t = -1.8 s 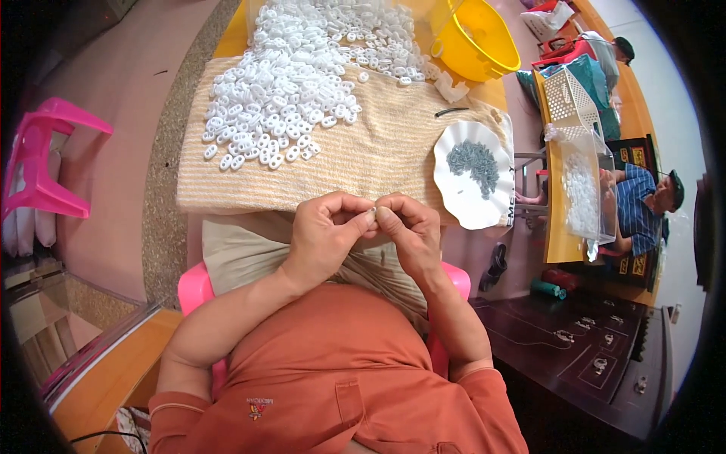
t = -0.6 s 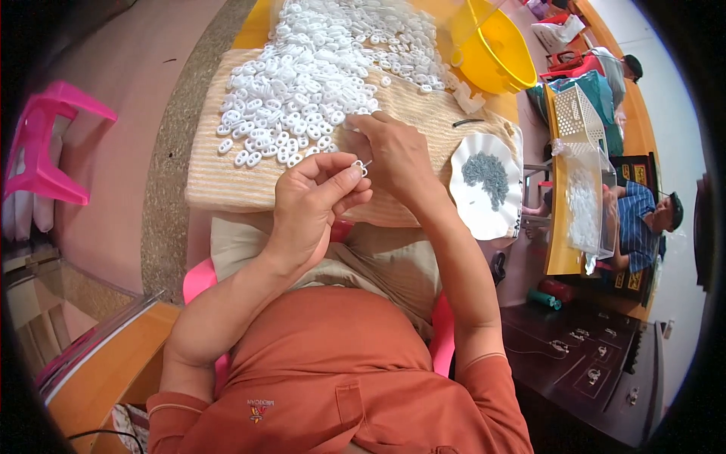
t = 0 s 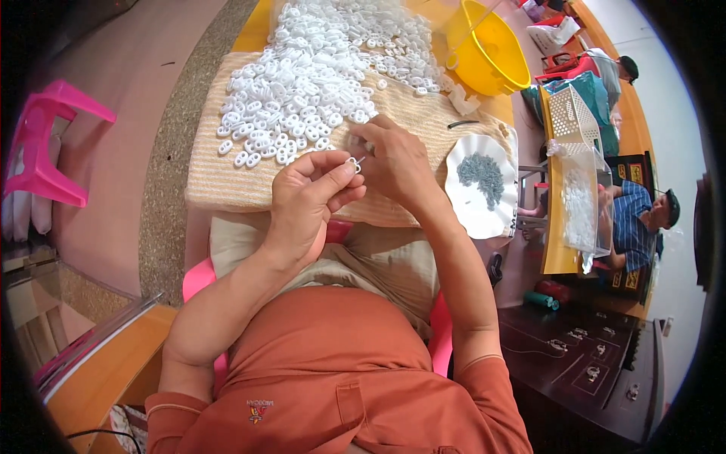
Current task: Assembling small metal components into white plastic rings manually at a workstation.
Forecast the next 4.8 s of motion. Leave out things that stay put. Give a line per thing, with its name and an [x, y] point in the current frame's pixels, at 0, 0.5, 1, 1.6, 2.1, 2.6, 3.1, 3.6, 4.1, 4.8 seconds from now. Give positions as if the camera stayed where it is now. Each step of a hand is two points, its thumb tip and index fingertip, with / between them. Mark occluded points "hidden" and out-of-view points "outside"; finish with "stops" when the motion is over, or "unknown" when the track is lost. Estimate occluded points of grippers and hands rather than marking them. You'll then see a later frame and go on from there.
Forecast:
small white plastic two-hole insert: [354, 165] [351, 162] [356, 169] [358, 175] [360, 180] stops
white oval plastic housing: hidden [355, 153] [373, 174] stops
small metal spring: [361, 159] hidden hidden [366, 173] [368, 178] stops
left hand: [345, 168]/[348, 159] [343, 164]/[343, 157] [348, 170]/[349, 161] [351, 176]/[353, 168] [353, 179]/[355, 173] stops
right hand: [365, 153]/[361, 139] [360, 160]/[357, 144] [376, 184]/[371, 165] [381, 187]/[374, 165] stops

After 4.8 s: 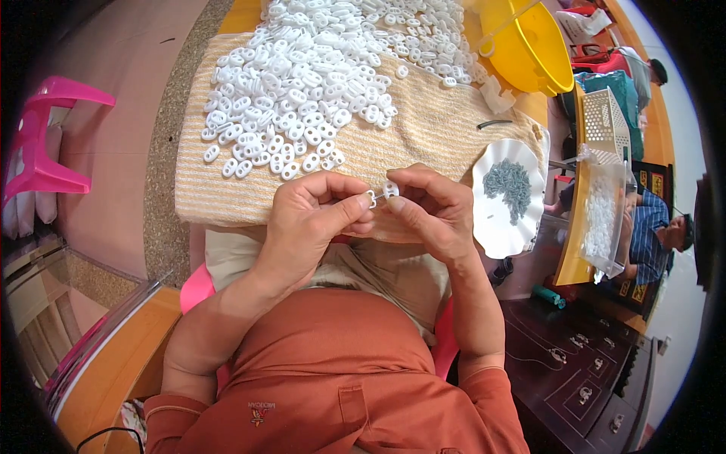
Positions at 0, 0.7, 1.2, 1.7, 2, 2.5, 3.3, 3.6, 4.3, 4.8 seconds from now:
white oval plastic housing: [390, 191] [391, 193] [392, 193] [388, 195] [386, 196] [383, 198] [383, 199] [383, 200] [384, 205] [387, 206]
right hand: [395, 205]/[390, 178] [398, 208]/[389, 182] [397, 207]/[391, 181] [394, 208]/[387, 182] [392, 210]/[384, 183] [389, 213]/[378, 186] [391, 213]/[380, 183] [391, 213]/[379, 183] [389, 220]/[380, 186] [393, 219]/[385, 188]

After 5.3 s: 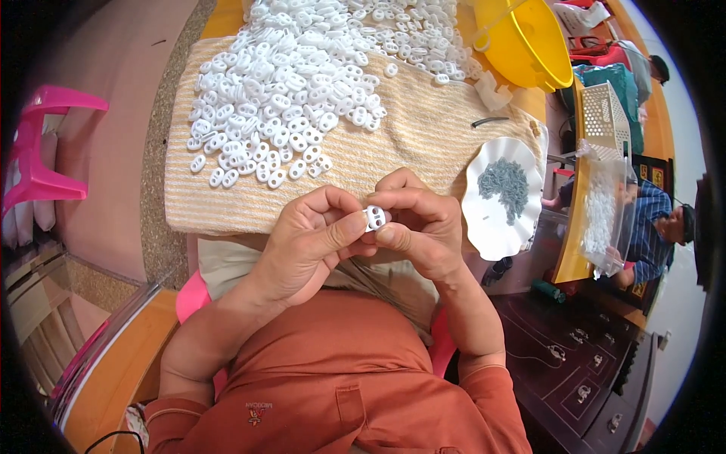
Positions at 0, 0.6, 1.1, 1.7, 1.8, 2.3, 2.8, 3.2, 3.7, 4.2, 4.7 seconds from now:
white oval plastic housing: [375, 218] [374, 222] [376, 210] [404, 205] [461, 205] [553, 49] hidden hidden hidden hidden hidden
left hand: [355, 216]/[359, 211] [359, 222]/[362, 221] [355, 203]/[363, 213] [352, 199]/[366, 207] [355, 198]/[365, 207] [387, 231]/[385, 229] [371, 219]/[375, 213] [369, 210]/[371, 207] [364, 217]/[364, 212] [355, 223]/[357, 220] [364, 258]/[367, 252]
right hand: [381, 236]/[372, 199] [377, 243]/[369, 207] [378, 232]/[371, 200] [403, 233]/[414, 202] [450, 227]/[476, 202] [587, 74]/[591, 67] [385, 251]/[392, 228] [388, 213]/[385, 189] [389, 209]/[392, 193] [391, 207]/[387, 183] [394, 202]/[390, 186]

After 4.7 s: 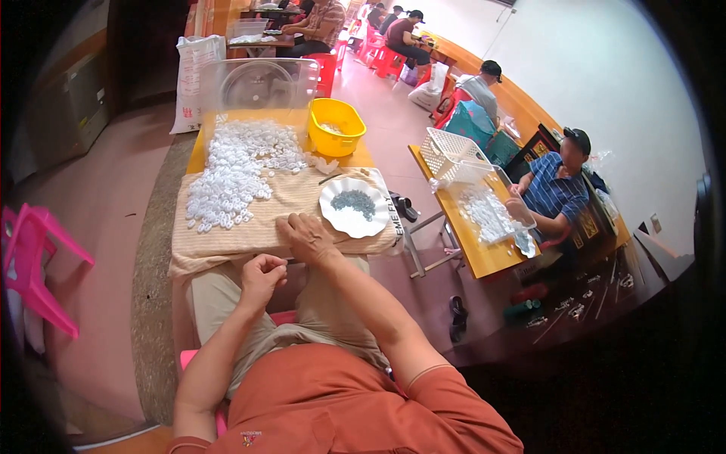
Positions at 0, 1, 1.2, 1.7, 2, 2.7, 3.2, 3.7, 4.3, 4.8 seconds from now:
left hand: [283, 266]/[285, 263] [290, 290]/[290, 288] [288, 290]/[288, 287] unknown
right hand: [292, 236]/[286, 225] [295, 236]/[284, 221] [295, 233]/[284, 220] [295, 233]/[284, 219] [294, 233]/[285, 219] [291, 233]/[284, 222] [291, 236]/[285, 224] [291, 249]/[293, 246] stops

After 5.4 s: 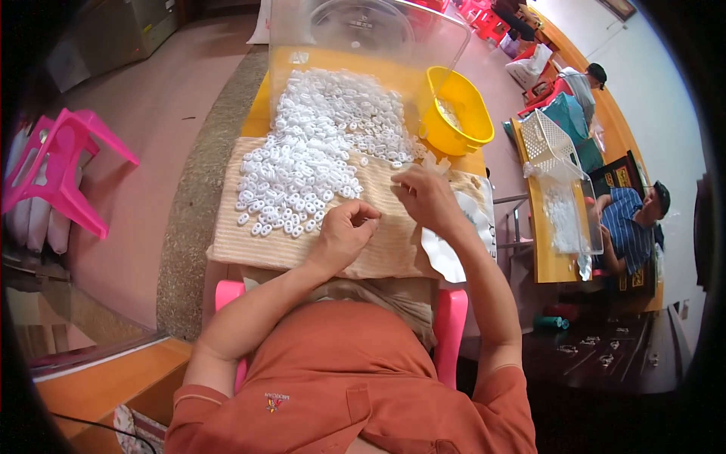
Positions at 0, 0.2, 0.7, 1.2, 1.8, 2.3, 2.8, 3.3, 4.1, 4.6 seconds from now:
small white plastic two-hole insert: hidden hidden hidden hidden hidden hidden hidden [385, 158] [387, 222] [391, 234]
left hand: [374, 222]/[375, 217] [375, 224]/[375, 219] [378, 224]/[378, 220] [378, 225]/[377, 220] [378, 225]/[377, 221] [379, 224]/[379, 221] [378, 223]/[377, 220] [377, 213]/[377, 211] [382, 219]/[387, 229] [388, 230]/[393, 238]
right hand: [396, 195]/[394, 186] [387, 164]/[385, 161] [383, 150]/[387, 151] [382, 150]/[386, 150] [363, 141]/[363, 136] [360, 142]/[356, 133] [354, 145]/[351, 137] [378, 162]/[376, 155] [388, 230]/[385, 222] [395, 237]/[393, 232]

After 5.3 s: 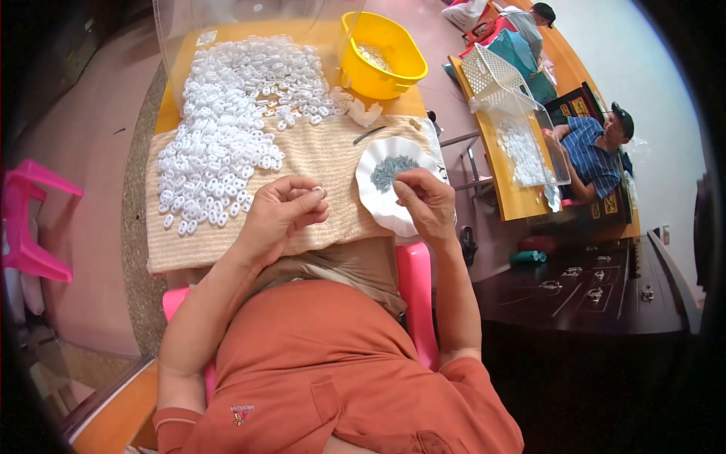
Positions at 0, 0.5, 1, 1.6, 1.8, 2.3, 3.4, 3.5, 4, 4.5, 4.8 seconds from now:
small white plastic two-hole insert: [319, 192] [319, 196] [319, 199] [321, 200] [321, 201] [324, 204] [328, 201] [329, 203] [334, 207] stops
small metal spring: hidden hidden hidden hidden hidden [385, 192] [352, 199] [346, 200] [339, 205] stops
left hand: [315, 194]/[318, 187] [313, 200]/[318, 191] [314, 201]/[319, 194] [315, 202]/[320, 196] [315, 203]/[320, 197] [317, 205]/[323, 200] [325, 203]/[325, 196] [326, 204]/[326, 197] [328, 209]/[331, 201] stops
right hand: [396, 187]/[394, 181] [399, 193]/[400, 185] [395, 187]/[396, 179] [396, 195]/[395, 188] [395, 193]/[394, 188] [399, 196]/[397, 191] [357, 202]/[356, 198] [352, 205]/[350, 201] [344, 208]/[341, 205] stops

